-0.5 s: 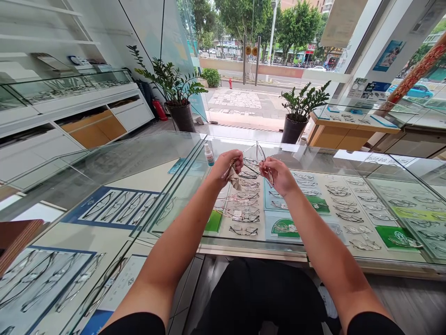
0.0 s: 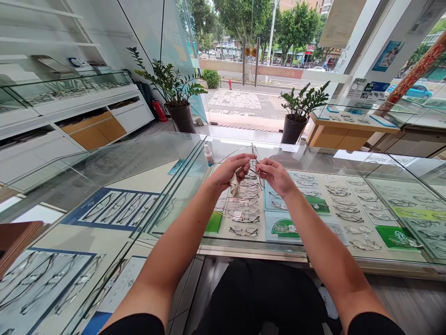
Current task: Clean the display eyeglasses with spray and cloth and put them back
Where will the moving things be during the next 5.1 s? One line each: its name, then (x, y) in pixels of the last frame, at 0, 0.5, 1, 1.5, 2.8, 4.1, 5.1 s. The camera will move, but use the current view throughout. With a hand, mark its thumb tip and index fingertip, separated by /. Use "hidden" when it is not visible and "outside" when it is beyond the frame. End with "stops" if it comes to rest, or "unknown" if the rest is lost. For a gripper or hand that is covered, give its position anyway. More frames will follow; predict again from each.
thin metal-frame eyeglasses: (252, 164) (252, 161) (254, 165) (254, 165) (263, 155) (257, 159) (266, 157)
beige cleaning cloth: (234, 185) (235, 183) (234, 179) (233, 175) (240, 161) (239, 165) hidden
small spray bottle: (209, 154) (209, 154) (209, 154) (209, 154) (209, 154) (210, 156) (241, 160)
left hand: (251, 159)/(253, 159) (252, 157)/(250, 164) (244, 152)/(240, 159) (236, 150)/(234, 153) (238, 164)/(232, 144) (233, 166)/(224, 157) (232, 138)/(243, 163)
right hand: (260, 165)/(261, 169) (261, 162)/(261, 166) (273, 154)/(273, 157) (276, 152)/(275, 154) (268, 156)/(268, 160) (261, 162)/(261, 167) (270, 156)/(270, 162)

